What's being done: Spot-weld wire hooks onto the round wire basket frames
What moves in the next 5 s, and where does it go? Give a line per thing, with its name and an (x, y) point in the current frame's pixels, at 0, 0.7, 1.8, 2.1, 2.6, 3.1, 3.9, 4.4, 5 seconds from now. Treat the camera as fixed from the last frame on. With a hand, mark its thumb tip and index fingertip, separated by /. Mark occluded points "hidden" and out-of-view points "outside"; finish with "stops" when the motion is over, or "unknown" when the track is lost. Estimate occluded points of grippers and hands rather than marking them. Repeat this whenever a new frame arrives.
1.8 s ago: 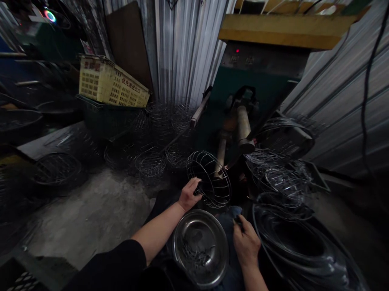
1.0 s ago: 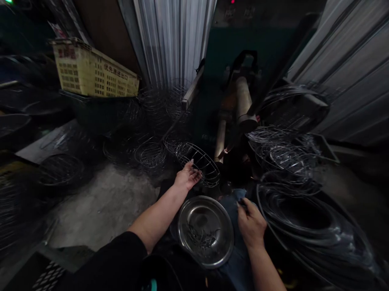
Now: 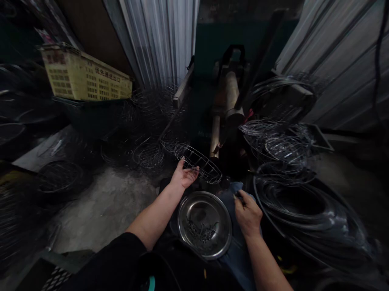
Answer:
round wire basket with ribbed sides: (199, 163) (195, 164) (195, 159) (196, 160) (200, 161) (199, 162) (212, 167) (206, 165) (207, 164)
left hand: (183, 159)/(193, 165) (190, 162)/(190, 167) (199, 168)/(193, 165) (198, 176)/(191, 163) (197, 179)/(194, 165) (197, 179)/(193, 165) (195, 178)/(204, 172) (191, 178)/(202, 175) (189, 170)/(199, 170)
right hand: (237, 196)/(236, 192) (235, 196)/(236, 192) (234, 196)/(236, 192) (234, 195)/(236, 192) (235, 196)/(235, 192) (236, 197)/(236, 192) (244, 198)/(246, 192) (205, 180)/(204, 169) (232, 164)/(233, 160)

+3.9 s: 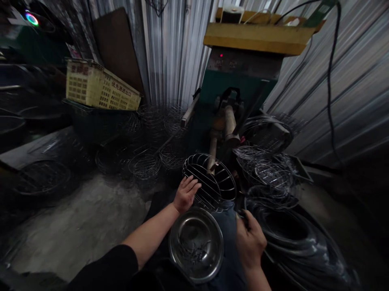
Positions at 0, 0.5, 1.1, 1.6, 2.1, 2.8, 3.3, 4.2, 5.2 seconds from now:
round wire basket with ribbed sides: (210, 182) (204, 179) (206, 179) (208, 174) (215, 184) (211, 173) (213, 174) (215, 176) (216, 177)
left hand: (193, 191)/(201, 186) (189, 191)/(200, 188) (187, 183)/(197, 183) (191, 178)/(197, 174) (206, 180)/(207, 184) (206, 173)/(203, 171) (208, 174)/(205, 173) (203, 176)/(201, 174) (213, 188)/(210, 173)
right hand: (238, 214)/(239, 209) (204, 192)/(203, 182) (229, 179)/(230, 177) (218, 167)/(219, 166) (216, 174)/(219, 174) (221, 168)/(223, 167) (223, 165)/(224, 166) (233, 182)/(232, 179) (230, 182)/(231, 179)

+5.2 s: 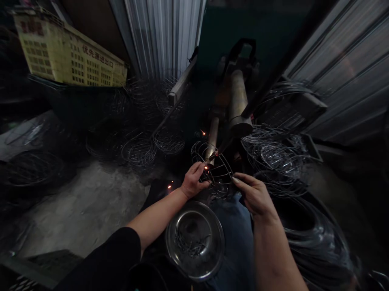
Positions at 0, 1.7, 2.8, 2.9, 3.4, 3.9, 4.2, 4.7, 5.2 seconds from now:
left hand: (210, 180)/(207, 163) (211, 174)/(202, 160) (209, 169)/(204, 167) (209, 169)/(205, 166) (206, 166)/(201, 166) (203, 164)/(201, 167) (201, 163)/(201, 172) (209, 183)/(212, 171) (206, 181)/(210, 168)
right hand: (232, 178)/(234, 172) (226, 163)/(229, 161) (237, 177)/(238, 171) (236, 175)/(238, 169) (226, 162)/(228, 159) (231, 169)/(233, 163) (233, 166)/(234, 160) (238, 186)/(239, 181) (236, 179)/(238, 175)

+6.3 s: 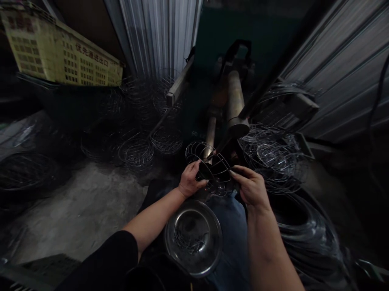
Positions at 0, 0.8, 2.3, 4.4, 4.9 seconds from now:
round wire basket frame with parallel bars: hidden hidden hidden (271, 194) (245, 204)
left hand: (208, 180)/(202, 160) (210, 180)/(200, 162) (208, 172)/(204, 168) (111, 208)/(108, 200) (172, 208)/(168, 173)
right hand: (229, 171)/(233, 166) (233, 176)/(235, 171) (235, 176)/(236, 171) (276, 167)/(277, 171) (260, 242)/(264, 236)

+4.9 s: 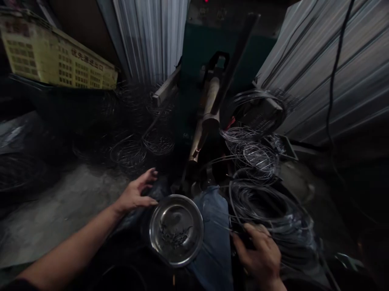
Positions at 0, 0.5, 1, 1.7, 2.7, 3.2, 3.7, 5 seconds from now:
round wire basket frame with parallel bars: (224, 198) (180, 163) (190, 160) (185, 170) (197, 165) (197, 166) (196, 168) (188, 165)
left hand: (156, 201)/(154, 170) (158, 175)/(157, 163) (167, 160)/(167, 158) (164, 155)/(160, 157) (175, 160)/(167, 150) (175, 162)/(167, 153) (177, 162)/(168, 152) (167, 167)/(161, 159)
right hand: (235, 231)/(238, 225) (190, 190)/(186, 187) (195, 187)/(192, 183) (189, 197)/(190, 183) (200, 187)/(205, 172) (178, 236)/(174, 229) (178, 235)/(175, 233) (238, 241)/(231, 245)

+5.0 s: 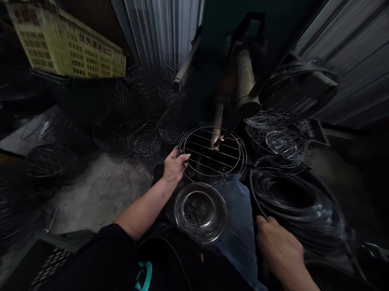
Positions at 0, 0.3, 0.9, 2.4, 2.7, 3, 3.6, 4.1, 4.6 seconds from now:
round wire basket frame with parallel bars: (212, 154) (209, 151) (214, 149) (216, 133) (213, 131) (213, 130) (214, 128) (214, 130) (215, 132)
bunch of small wire hooks: hidden hidden (238, 215) (229, 158) (221, 153) (221, 152) (221, 148) (222, 147) (218, 179)
left hand: (190, 155)/(182, 147) (188, 152)/(179, 145) (189, 148)/(182, 140) (198, 131)/(188, 130) (198, 129)/(188, 127) (197, 128)/(186, 123) (198, 125)/(189, 121) (198, 125)/(189, 121) (196, 124)/(186, 120)
right hand: (265, 228)/(256, 230) (254, 226)/(248, 231) (237, 216)/(237, 211) (228, 160)/(229, 157) (218, 152)/(218, 153) (219, 151)/(221, 152) (221, 147)/(222, 148) (221, 145)/(222, 146) (213, 177)/(216, 176)

